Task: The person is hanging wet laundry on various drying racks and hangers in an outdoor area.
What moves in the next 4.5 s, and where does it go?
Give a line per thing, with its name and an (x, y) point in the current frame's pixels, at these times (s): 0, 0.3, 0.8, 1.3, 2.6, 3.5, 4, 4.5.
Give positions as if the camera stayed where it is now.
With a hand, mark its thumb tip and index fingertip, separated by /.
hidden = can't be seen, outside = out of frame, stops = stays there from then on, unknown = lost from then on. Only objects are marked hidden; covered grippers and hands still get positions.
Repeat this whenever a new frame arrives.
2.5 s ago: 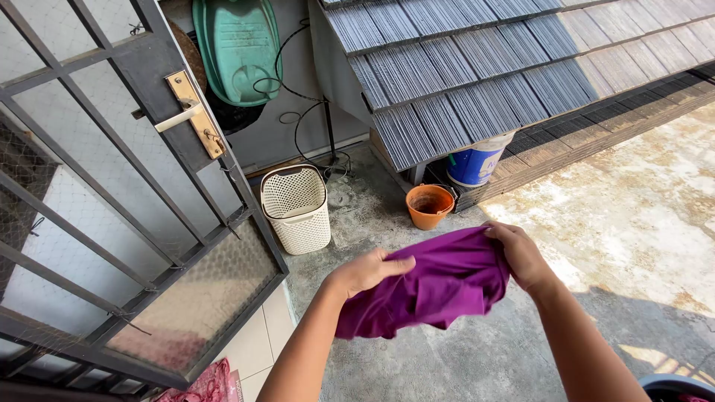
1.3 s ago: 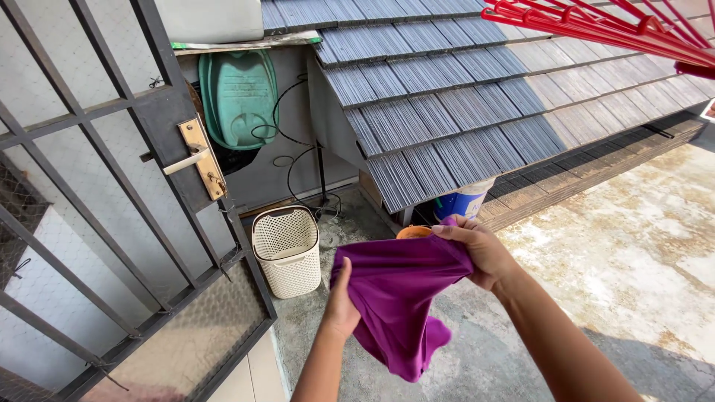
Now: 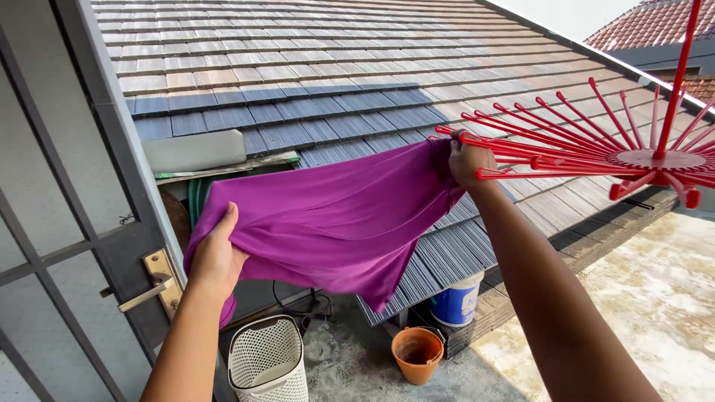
magenta cloth: (335, 223) (343, 237) (364, 284) (349, 266) (461, 255) (450, 189) stops
red round spoked hanger: (657, 161) (657, 161) (709, 162) (651, 153) stops
left hand: (232, 205)/(241, 197) (242, 198)/(253, 194) (286, 192)/(293, 192) (270, 144)/(282, 141) (401, 208)/(408, 207) outside outside outside
right hand: (452, 141)/(453, 135) (436, 147)/(431, 141) (514, 199)/(530, 200) (452, 194)/(439, 193) (582, 185)/(573, 192) outside outside outside

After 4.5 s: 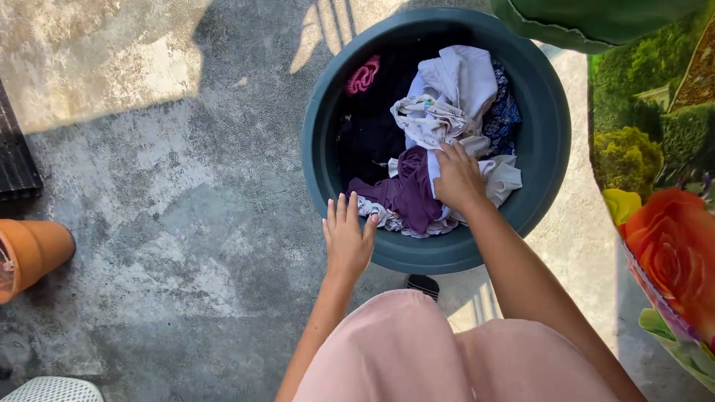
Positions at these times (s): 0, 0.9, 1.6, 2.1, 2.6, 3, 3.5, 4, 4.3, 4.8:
white patterned underwear: (430, 121) outside hidden hidden hidden hidden hidden hidden hidden hidden
left hand: (376, 217)/(351, 192) outside unknown
right hand: (438, 176)/(436, 151) outside unknown

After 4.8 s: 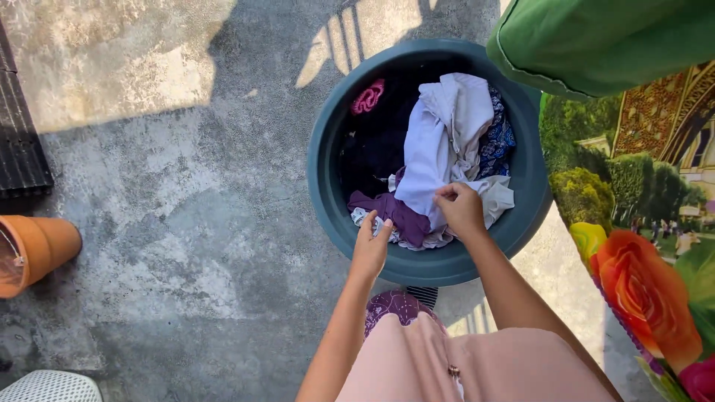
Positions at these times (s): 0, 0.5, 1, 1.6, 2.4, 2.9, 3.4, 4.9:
lavender-white shorts: (425, 156) (372, 275) (384, 304) (377, 278) (405, 381) (378, 313) (400, 338) (383, 352)
left hand: (389, 222)/(375, 212) (364, 310)/(370, 280) outside/(309, 364) outside outside outside outside outside
right hand: (434, 198)/(440, 193) (442, 312)/(433, 299) outside/(358, 391) outside outside outside outside outside

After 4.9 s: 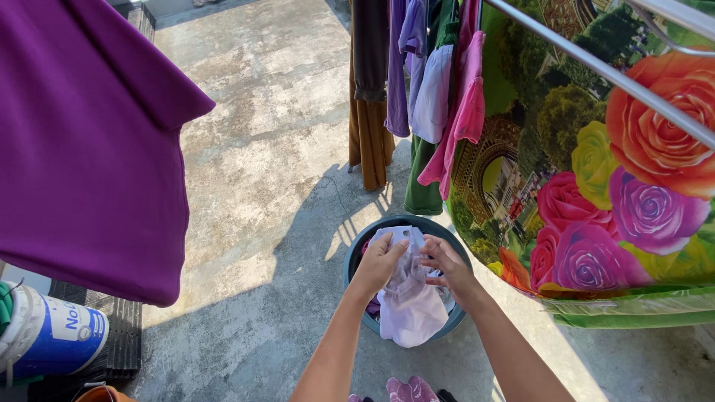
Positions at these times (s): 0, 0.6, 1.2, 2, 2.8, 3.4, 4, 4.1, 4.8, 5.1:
lavender-white shorts: (408, 290) (399, 266) (427, 294) (416, 274) (422, 284) (428, 233) (409, 271) (409, 274) (445, 273) (452, 281)
left hand: (406, 243)/(405, 248) (390, 274)/(386, 248) (396, 246)/(411, 238) (374, 237)/(400, 231) (402, 257)/(407, 258) (354, 205)/(356, 201) (376, 227)/(355, 201) (374, 247)/(351, 218) (433, 233)/(426, 226) (440, 232)/(441, 225)
right hand: (427, 245)/(422, 241) (416, 232)/(407, 234) (449, 284)/(459, 265) (450, 266)/(464, 257) (462, 246)/(443, 239) (525, 252)/(500, 236) (475, 254)/(477, 239) (474, 248)/(471, 232) (469, 244)/(472, 230) (473, 255)/(455, 249)

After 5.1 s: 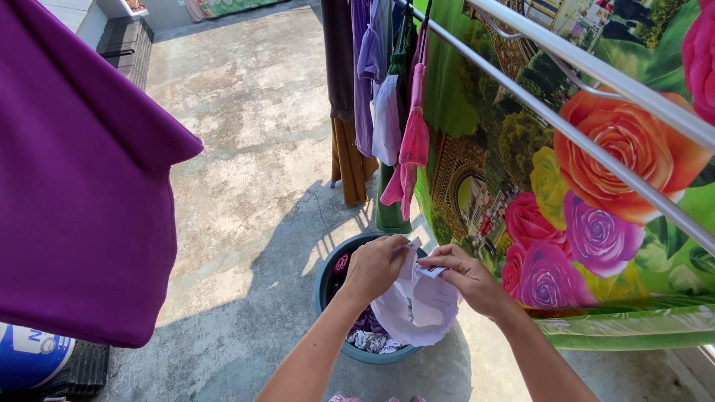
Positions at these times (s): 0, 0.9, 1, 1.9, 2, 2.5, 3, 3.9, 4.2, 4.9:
lavender-white shorts: (416, 301) (379, 284) (380, 288) (375, 318) (360, 321) outside outside (568, 374) (491, 299) (422, 253)
black clothes hanger: hidden hidden hidden hidden hidden hidden hidden outside (561, 260) (427, 182)
left hand: (404, 252)/(406, 244) (392, 246)/(391, 245) (392, 251)/(391, 251) (367, 249)/(376, 248) (355, 279)/(367, 270) outside outside (653, 357)/(633, 350) (524, 223)/(524, 224) (406, 182)/(406, 172)
right hand: (440, 276)/(421, 269) (402, 249)/(404, 245) (404, 255)/(407, 250) (440, 350)/(440, 336) (439, 372)/(439, 355) outside outside outside (576, 316)/(577, 306) (444, 207)/(440, 201)

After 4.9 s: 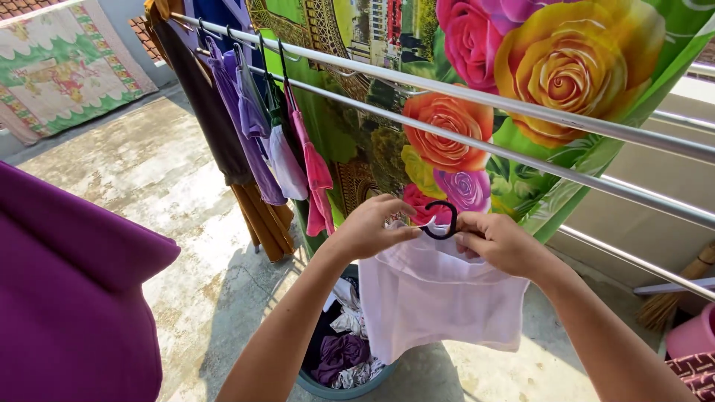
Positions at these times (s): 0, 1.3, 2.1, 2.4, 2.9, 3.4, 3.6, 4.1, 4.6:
lavender-white shorts: (441, 296) (429, 230) (360, 163) (407, 212) stops
black clothes hanger: (438, 223) (380, 117) (346, 83) hidden hidden hidden hidden hidden hidden
dark purple garment: (341, 355) (341, 355) (341, 355) (341, 355) (341, 355) (355, 350) (345, 337) (331, 355) (347, 398)
left hand: (410, 230)/(403, 220) (335, 227)/(332, 212) (308, 224)/(300, 215) (314, 297)/(305, 291) (344, 365)/(337, 362) (351, 375)/(342, 371) (368, 367)/(349, 357) (295, 334)/(303, 321) outside
right hand: (457, 242)/(448, 238) (405, 146)/(414, 146) (363, 161)/(357, 129) (371, 278)/(363, 247) (379, 349)/(373, 340) (382, 360)/(382, 353) (369, 352)/(368, 347) (372, 354)/(357, 328) (312, 351)/(318, 351)

